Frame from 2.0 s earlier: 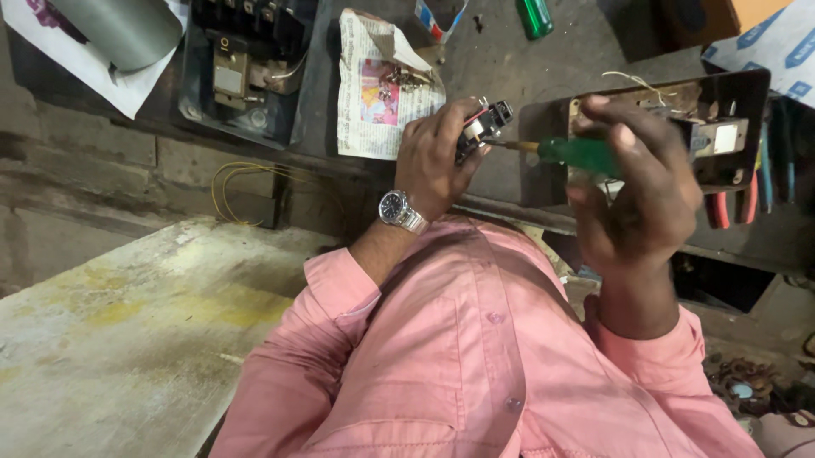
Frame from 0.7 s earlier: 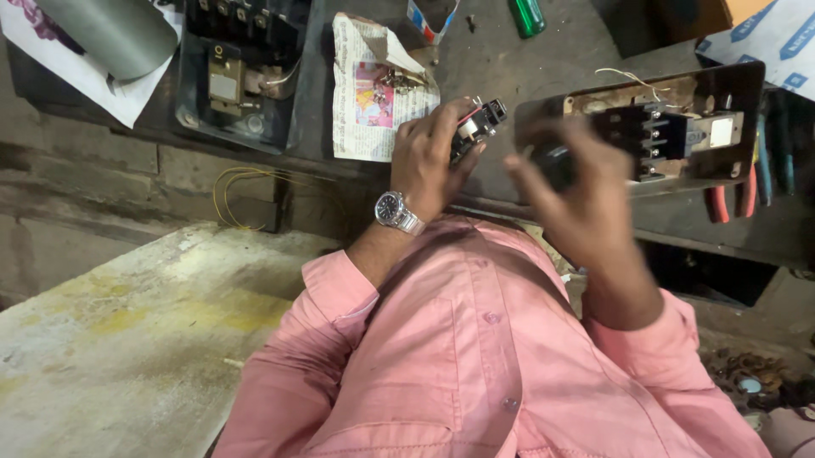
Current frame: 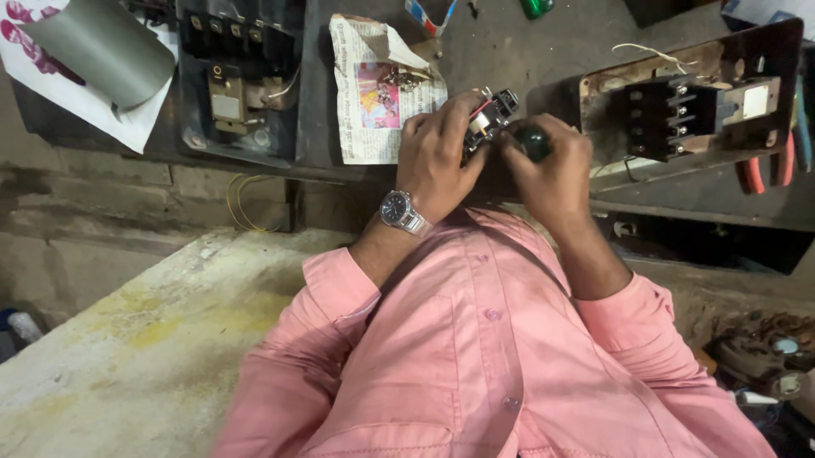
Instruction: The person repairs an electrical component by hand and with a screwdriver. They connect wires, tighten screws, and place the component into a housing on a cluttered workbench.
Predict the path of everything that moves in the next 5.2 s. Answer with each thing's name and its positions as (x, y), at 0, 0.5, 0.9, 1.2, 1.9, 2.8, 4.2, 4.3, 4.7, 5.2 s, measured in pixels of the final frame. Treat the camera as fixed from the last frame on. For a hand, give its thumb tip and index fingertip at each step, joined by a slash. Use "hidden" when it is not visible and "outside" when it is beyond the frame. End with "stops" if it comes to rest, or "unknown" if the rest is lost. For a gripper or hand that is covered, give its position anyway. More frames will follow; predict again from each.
long green-handled screwdriver: (531, 141) (533, 144) (528, 143) (522, 142) (620, 147) (586, 173) (597, 197) (600, 199) (585, 190) (609, 197)
right hand: (504, 140)/(513, 132) (499, 138)/(507, 138) (502, 142)/(506, 137) (503, 144)/(509, 141) (594, 142)/(607, 126) (579, 163)/(679, 185) (576, 217)/(602, 176) (574, 207)/(601, 171) (563, 189)/(592, 168) (595, 203)/(617, 173)

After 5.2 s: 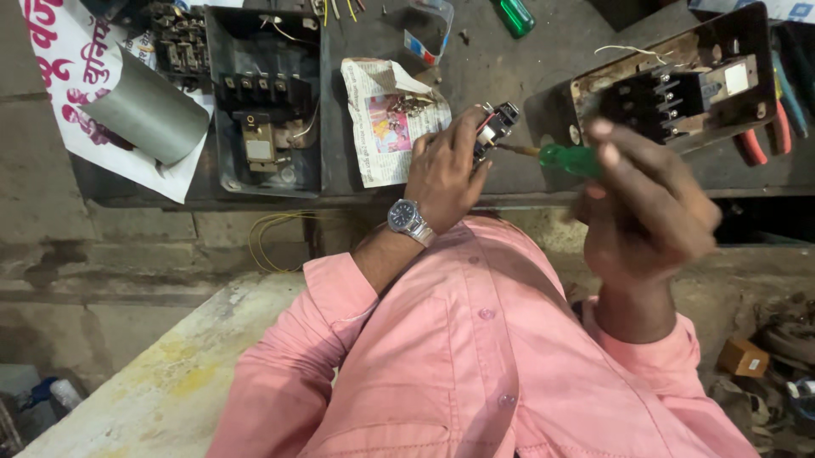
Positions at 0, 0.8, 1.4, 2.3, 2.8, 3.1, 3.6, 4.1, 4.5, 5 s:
long green-handled screwdriver: (558, 156) (603, 234) (643, 224) (574, 38) (563, 37) stops
small black electrical component with white coil: (493, 129) (514, 178) (522, 155) (541, 136) stops
small metal screw with washer: hidden hidden hidden hidden hidden hidden hidden (468, 166) (483, 172) (485, 194)
left hand: (486, 161)/(477, 106) (503, 193)/(508, 137) (499, 183)/(504, 130) (422, 110)/(430, 102) (429, 117)/(421, 97) (431, 117)/(429, 95) (431, 117)/(417, 94) (462, 169)/(464, 160) (468, 182)/(470, 170) (470, 199)/(475, 187)
right hand: (586, 180)/(600, 149) (620, 195)/(633, 169) (656, 192)/(697, 164) (565, 118)/(552, 100) (568, 126)/(548, 99) (572, 121)/(559, 100) (596, 136)/(598, 121) (479, 184)/(483, 163) (488, 185)/(494, 170) (490, 208)/(497, 197)

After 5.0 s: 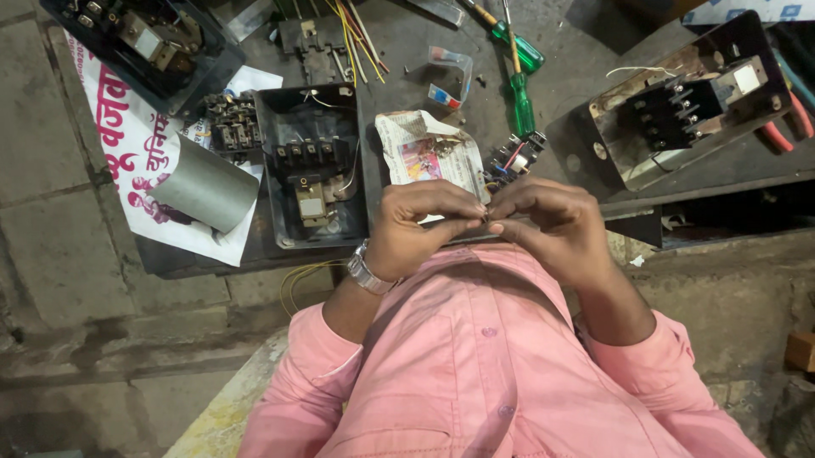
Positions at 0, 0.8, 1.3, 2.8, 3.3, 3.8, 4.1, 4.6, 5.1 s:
small metal screw with washer: (486, 218) (487, 215) (491, 203) (532, 206) (512, 201) (507, 185) (510, 181) hidden hidden
left hand: (474, 224)/(476, 213) (473, 214)/(477, 204) (482, 211)/(489, 199) (480, 211)/(483, 195) (478, 207)/(526, 141) (504, 195)/(536, 125) (498, 194)/(536, 118) (496, 192)/(530, 116) (494, 191)/(528, 116)
right hand: (493, 230)/(498, 219) (498, 225)/(519, 204) (495, 222)/(499, 198) (539, 207)/(531, 198) (518, 204)/(513, 197) (514, 190)/(513, 182) (516, 187)/(513, 179) (520, 186)/(519, 175) (507, 190)/(515, 176)

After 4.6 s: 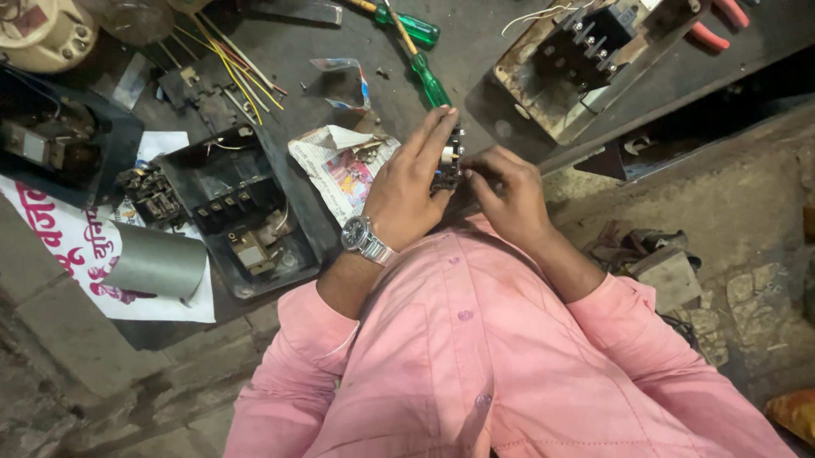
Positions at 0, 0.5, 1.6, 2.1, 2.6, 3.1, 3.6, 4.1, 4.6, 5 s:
small black electrical component with white coil: (448, 156) (446, 158) (462, 164) (447, 139) (447, 139) (447, 139) (435, 157) stops
small metal screw with washer: hidden hidden (483, 171) (484, 169) (468, 166) (468, 168) (466, 162) (453, 172) hidden hidden
left hand: (447, 188)/(451, 107) (444, 188)/(449, 108) (471, 187)/(478, 148) (478, 177)/(469, 168) (464, 173)/(460, 162) (456, 176)/(453, 163) (435, 187)/(429, 148) (442, 194)/(428, 134) stops
right hand: (472, 172)/(467, 162) (461, 180)/(464, 163) (492, 169)/(493, 161) (492, 173)/(488, 156) (478, 181)/(476, 162) (478, 176)/(476, 158) (474, 170)/(471, 156) (460, 182)/(459, 171) stops

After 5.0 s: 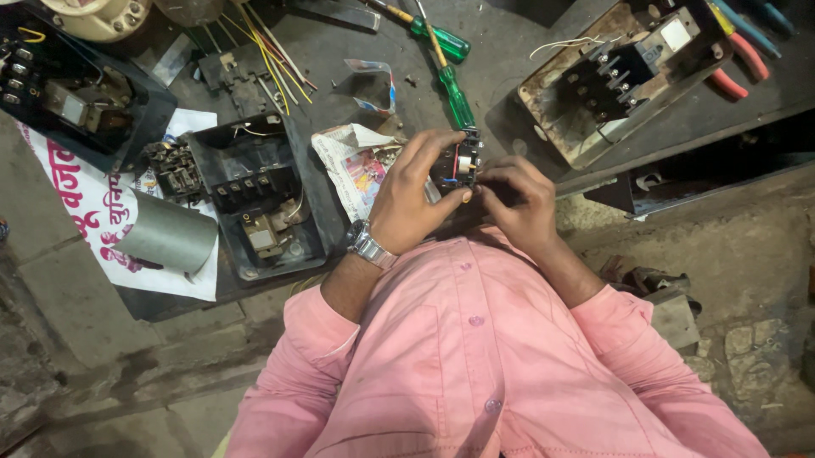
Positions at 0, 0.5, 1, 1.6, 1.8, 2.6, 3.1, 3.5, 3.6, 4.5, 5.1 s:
right hand: (481, 188)/(484, 176) (480, 192)/(482, 183) (479, 193)/(483, 182) (481, 194)/(487, 182) (496, 181)/(502, 171) (509, 171)/(514, 148) (482, 188)/(480, 172) (476, 187)/(483, 172) (476, 186)/(482, 171) (483, 181)/(479, 171) (477, 180)/(480, 170)

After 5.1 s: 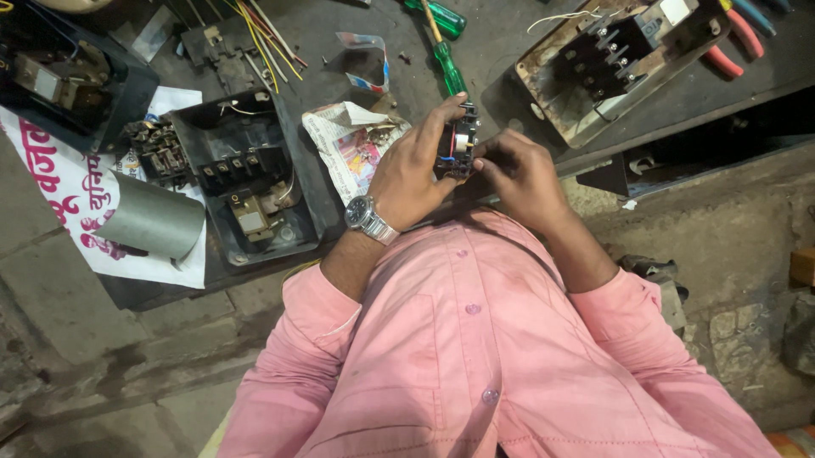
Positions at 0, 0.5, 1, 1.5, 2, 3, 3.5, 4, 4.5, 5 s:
long green-handled screwdriver: (439, 45) (439, 45) (439, 45) (439, 45) (439, 45) (439, 45) (439, 45) (439, 45) (531, 21) (582, 156)
right hand: (477, 164)/(480, 154) (479, 162)/(482, 150) (479, 157)/(479, 155) (478, 158)/(476, 154) (478, 159)/(475, 157) (478, 156)/(473, 152) (470, 154)/(473, 153) (464, 77)/(472, 56) (532, 41)/(549, 12) (606, 154)/(725, 137)

